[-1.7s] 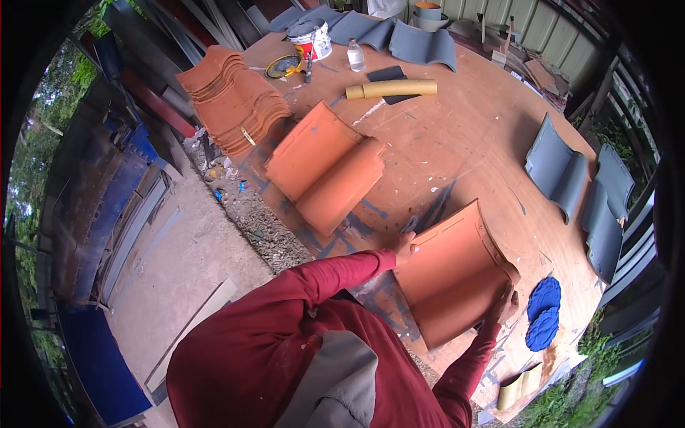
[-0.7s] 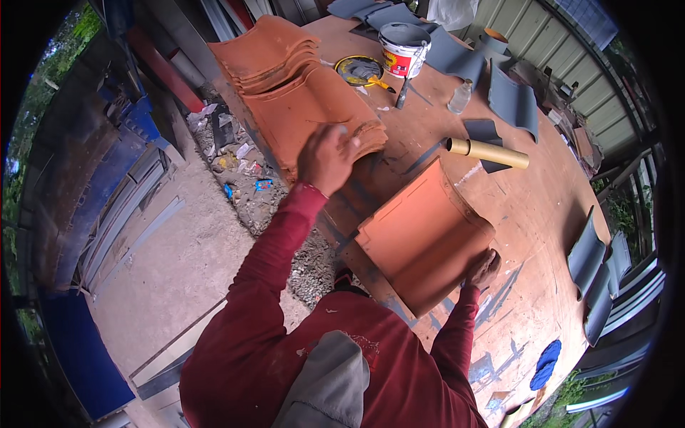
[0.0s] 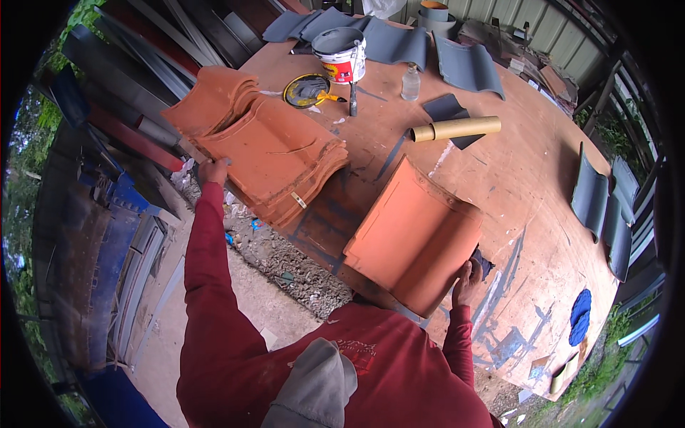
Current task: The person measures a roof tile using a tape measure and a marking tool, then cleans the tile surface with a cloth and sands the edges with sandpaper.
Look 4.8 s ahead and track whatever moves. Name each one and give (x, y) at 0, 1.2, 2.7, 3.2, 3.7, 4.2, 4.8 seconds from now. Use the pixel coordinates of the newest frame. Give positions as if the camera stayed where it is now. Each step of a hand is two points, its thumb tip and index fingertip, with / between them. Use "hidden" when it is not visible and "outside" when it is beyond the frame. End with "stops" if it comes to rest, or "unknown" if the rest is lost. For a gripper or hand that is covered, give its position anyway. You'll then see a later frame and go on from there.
orange clay roof tile: (268, 148) (459, 55) (517, 293) (524, 299) stops
rusty square metal scraper: (538, 368) (538, 368) (533, 370) (525, 384) (519, 353) (517, 347) (524, 346)
small grey sandpaper piece: hidden (419, 3) hidden (495, 295) (456, 285) stops
left hand: (228, 157)/(224, 157) (440, 20)/(419, 10) (540, 274)/(542, 253) (494, 304)/(496, 296) (457, 297)/(459, 286) stops
right hand: (469, 263)/(471, 260) (502, 335)/(505, 333) (523, 368)/(540, 372) (524, 383)/(537, 386) (523, 354)/(529, 345) (522, 346)/(533, 341) (529, 351)/(534, 342)

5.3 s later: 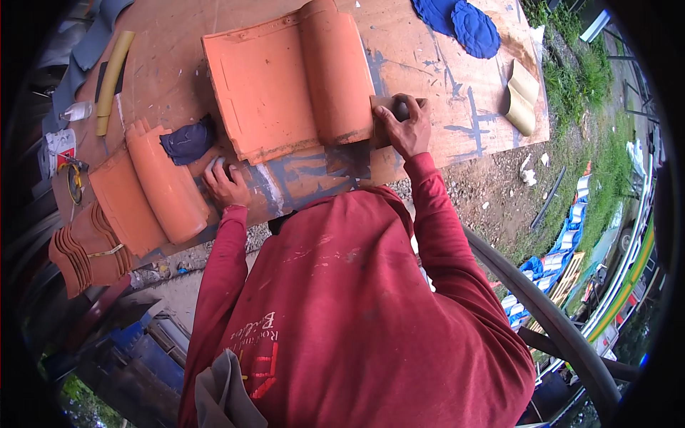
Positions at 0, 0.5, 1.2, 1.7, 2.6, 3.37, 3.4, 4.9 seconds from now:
rusty square metal scraper: (392, 118) (378, 115) (352, 119) (341, 111) (376, 139) (371, 138) (367, 136) (332, 160)
right hand: (377, 110)/(395, 97) (367, 127)/(378, 101) (358, 130)/(354, 113) (348, 117)/(345, 107) (384, 136)/(392, 125) (374, 132)/(374, 117) (373, 131)/(373, 116) (338, 152)/(348, 140)

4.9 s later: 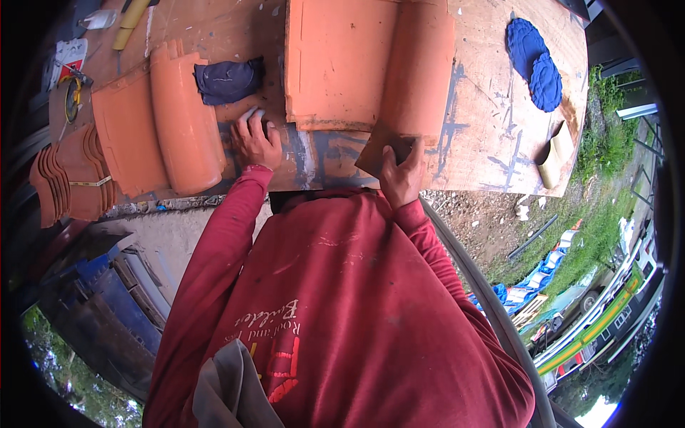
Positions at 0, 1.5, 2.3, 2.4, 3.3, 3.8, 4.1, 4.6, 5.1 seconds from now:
rusty square metal scraper: (382, 153) (360, 160) (362, 159) (346, 152) (335, 148) (346, 150) (340, 148) stops
left hand: (270, 123)/(261, 110) (276, 129)/(268, 115) (276, 127)/(268, 114) (277, 128)/(269, 113) (280, 126)/(271, 111) stops
right hand: (391, 147)/(404, 139) (365, 152)/(382, 148) (365, 151)/(380, 144) (353, 146)/(370, 137) (344, 144)/(362, 135) (350, 145)/(365, 139) (345, 141)/(363, 133) (344, 143)/(363, 135) (337, 141)/(354, 129)

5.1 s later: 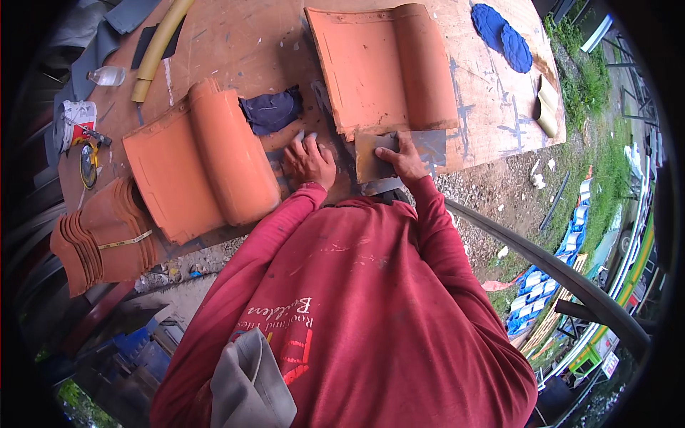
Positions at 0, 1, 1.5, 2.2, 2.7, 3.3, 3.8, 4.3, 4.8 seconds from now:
dark navy cloth: (271, 111) (271, 111) (271, 111) (250, 110) (348, 27) (357, 58) (409, 171) (361, 23) (361, 21)
rusty square metal scraper: (376, 156) (370, 156) (372, 144) (451, 125) (491, 118) (487, 120) (483, 120) stops
small grey sandpaper piece: (301, 137) (301, 136) (299, 134) (321, 60) (342, 5) (343, 39) hidden hidden hidden
left hand: (320, 147)/(312, 134) (321, 146)/(313, 133) (319, 145)/(312, 133) (286, 116)/(291, 85) (346, 26)/(343, 8) (356, 55)/(346, 40) (407, 165)/(398, 151) (362, 17)/(350, 12) (371, 22)/(364, 13)
right hand: (373, 149)/(381, 137) (373, 149)/(378, 137) (374, 136)/(379, 125) (456, 125)/(467, 105) (495, 117)/(513, 118) (492, 122)/(506, 120) (489, 123)/(501, 120) stops

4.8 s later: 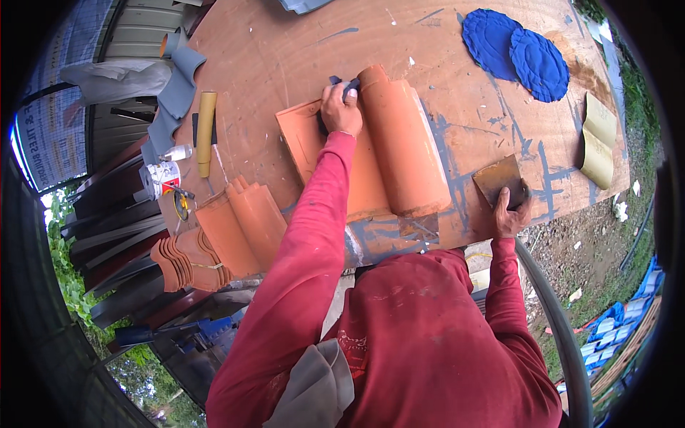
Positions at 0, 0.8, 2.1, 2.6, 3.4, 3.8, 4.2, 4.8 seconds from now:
dark navy cloth: (342, 94) (390, 259) (385, 226) (301, 135) (295, 105) (396, 57) (409, 135) (421, 203)
rusty square metal scraper: (500, 182) (495, 181) (487, 186) stops
left hand: (353, 92)/(344, 84) (388, 264)/(391, 253) (381, 228)/(373, 213) (318, 177)/(314, 164) (345, 194)/(338, 182) (346, 194)/(341, 186) (340, 188)/(338, 178) (340, 184)/(337, 174)
right hand: (507, 187)/(523, 179) (507, 186)/(518, 178) (389, 257)/(397, 224) (304, 147)/(289, 128) (303, 114)/(287, 102) (401, 56)/(399, 57) (430, 165)/(407, 152) (409, 232)/(401, 213)

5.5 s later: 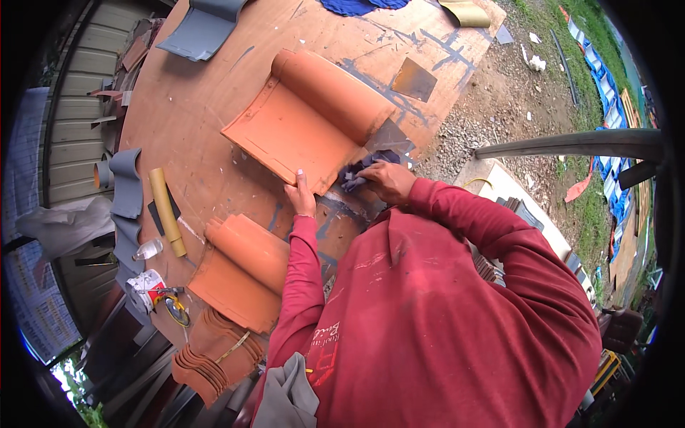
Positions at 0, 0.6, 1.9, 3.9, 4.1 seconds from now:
orange clay roof tile: (308, 118) (310, 120) (310, 120) (339, 113) (339, 111)
dark navy cloth: (364, 170) (359, 222) (324, 179) (344, 204) (342, 205)
rusty square metal scraper: (414, 80) (414, 80) (417, 92) (397, 130) (401, 108)
small grey sandpaper piece: (286, 198) (288, 221) hidden (340, 200) (337, 202)
left hand: (297, 169)/(296, 171) (288, 220)/(284, 213) (320, 199)/(332, 183) (339, 162)/(347, 173) (337, 163)/(345, 173)
right hand: (370, 184)/(354, 173) (366, 220)/(361, 213) (419, 96)/(427, 87) (397, 150)/(401, 124) (401, 123)/(405, 96)

